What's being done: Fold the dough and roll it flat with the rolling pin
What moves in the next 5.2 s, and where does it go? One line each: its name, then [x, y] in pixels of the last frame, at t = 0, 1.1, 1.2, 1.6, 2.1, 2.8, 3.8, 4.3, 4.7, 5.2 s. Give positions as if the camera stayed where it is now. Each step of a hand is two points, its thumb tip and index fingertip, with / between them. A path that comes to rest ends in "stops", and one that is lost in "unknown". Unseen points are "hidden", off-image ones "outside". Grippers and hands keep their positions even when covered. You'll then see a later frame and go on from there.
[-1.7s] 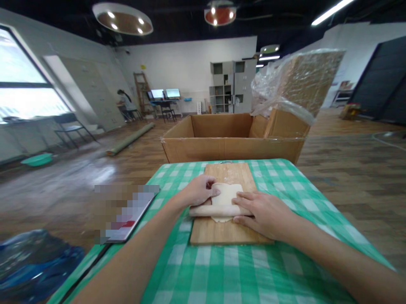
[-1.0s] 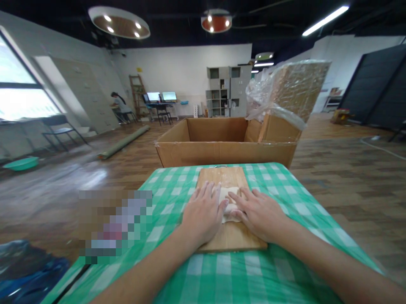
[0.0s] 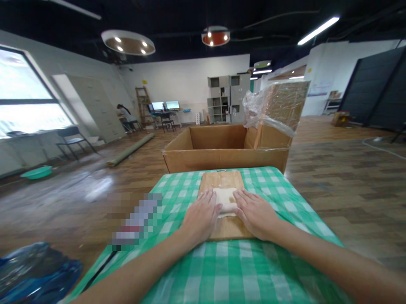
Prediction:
wooden rolling pin: [226, 209] [225, 192] [225, 195] [224, 208] [225, 195] [224, 188] [223, 195] [222, 187] [222, 186] [220, 195]
right hand: [234, 207]/[233, 194] [230, 189]/[227, 185] [229, 192]/[229, 185] [230, 219]/[232, 196] [230, 191]/[225, 187] [227, 176]/[229, 174] [226, 190]/[224, 184] unknown

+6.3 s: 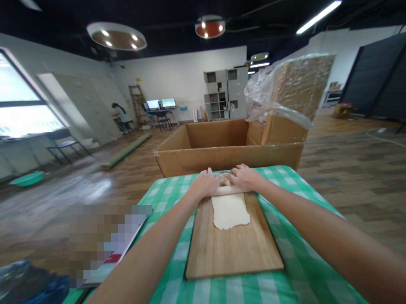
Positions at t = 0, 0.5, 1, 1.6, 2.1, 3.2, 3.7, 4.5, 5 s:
wooden rolling pin: [226, 190] [226, 187] [225, 200] [227, 201] [227, 191] [225, 210] [222, 200] [220, 196] [225, 215]
left hand: [219, 180]/[218, 177] [216, 176]/[217, 173] [218, 194]/[215, 188] [220, 194]/[213, 183] [219, 182]/[217, 178] [220, 219]/[213, 200] [213, 197]/[208, 193] [211, 192]/[209, 185] [221, 233]/[207, 207]
right hand: [230, 180]/[229, 178] [229, 176]/[227, 174] [233, 197]/[233, 193] [235, 199]/[233, 193] [233, 183]/[227, 178] [235, 214]/[235, 193] [225, 191]/[222, 184] [222, 188]/[222, 181] [234, 241]/[236, 200]

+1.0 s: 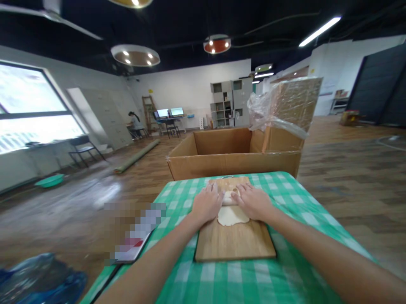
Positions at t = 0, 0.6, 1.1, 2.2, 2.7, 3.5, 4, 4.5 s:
wooden rolling pin: [228, 200] [230, 201] [230, 193] [228, 208] [226, 200] [224, 197] [227, 212] [225, 194]
left hand: [222, 195]/[220, 190] [224, 194]/[218, 186] [224, 185]/[222, 182] [224, 215]/[218, 199] [218, 197]/[214, 194] [216, 193]/[215, 188] [224, 226]/[213, 205] [219, 189]/[218, 185]
right hand: [235, 197]/[235, 195] [237, 199]/[235, 195] [235, 186]/[230, 182] [236, 211]/[237, 194] [228, 193]/[226, 187] [226, 190]/[226, 184] [234, 232]/[237, 200] unknown

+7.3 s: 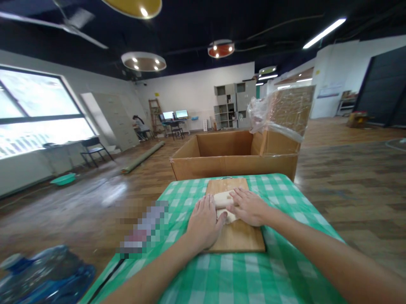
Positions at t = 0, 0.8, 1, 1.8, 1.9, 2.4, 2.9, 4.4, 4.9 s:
wooden rolling pin: [223, 204] [223, 191] [222, 196] [223, 197] [222, 194] [222, 197] [223, 209] [226, 211] [225, 195]
left hand: [224, 213]/[214, 198] [218, 186]/[216, 184] [220, 195]/[214, 187] [219, 190]/[213, 187] [218, 187]/[214, 185] [219, 194]/[217, 192] [222, 218]/[215, 199] [223, 224]/[218, 204] [220, 191]/[219, 187]
right hand: [228, 208]/[230, 194] [224, 186]/[221, 182] [226, 192]/[226, 185] [225, 191]/[220, 187] [224, 188]/[219, 185] [224, 193]/[224, 187] [228, 229]/[233, 202] [232, 229]/[236, 202] [229, 190]/[226, 187]

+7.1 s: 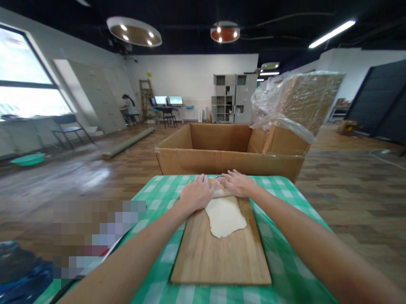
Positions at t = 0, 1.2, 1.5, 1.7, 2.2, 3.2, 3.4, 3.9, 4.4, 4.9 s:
wooden rolling pin: [220, 193] [219, 195] [218, 193] [218, 199] [220, 225] [206, 204] [208, 212] [224, 229] [217, 212] [212, 203]
left hand: [216, 188]/[214, 181] [207, 189]/[211, 182] [206, 185]/[210, 179] [209, 195]/[209, 188] [216, 256]/[206, 219] [202, 208]/[194, 201] [209, 218]/[199, 203] [229, 274]/[213, 228] [210, 212]/[202, 200] [204, 199]/[204, 193]

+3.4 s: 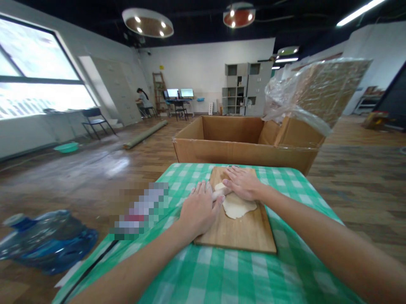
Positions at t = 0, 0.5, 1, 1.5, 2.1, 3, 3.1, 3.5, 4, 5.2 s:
wooden rolling pin: [221, 193] [236, 206] [229, 194] [224, 187] [234, 205] [222, 183] [223, 183] [225, 191] [229, 208] [232, 207]
left hand: [222, 198]/[213, 186] [240, 239]/[226, 205] [223, 193]/[216, 184] [218, 183]/[217, 178] [232, 229]/[221, 202] [218, 176]/[209, 174] [219, 176]/[210, 173] [220, 189]/[212, 181] [213, 215]/[216, 211] [231, 225]/[221, 197]
right hand: [224, 183]/[224, 171] [248, 225]/[245, 195] [237, 194]/[235, 180] [230, 180]/[228, 176] [251, 231]/[245, 197] unknown

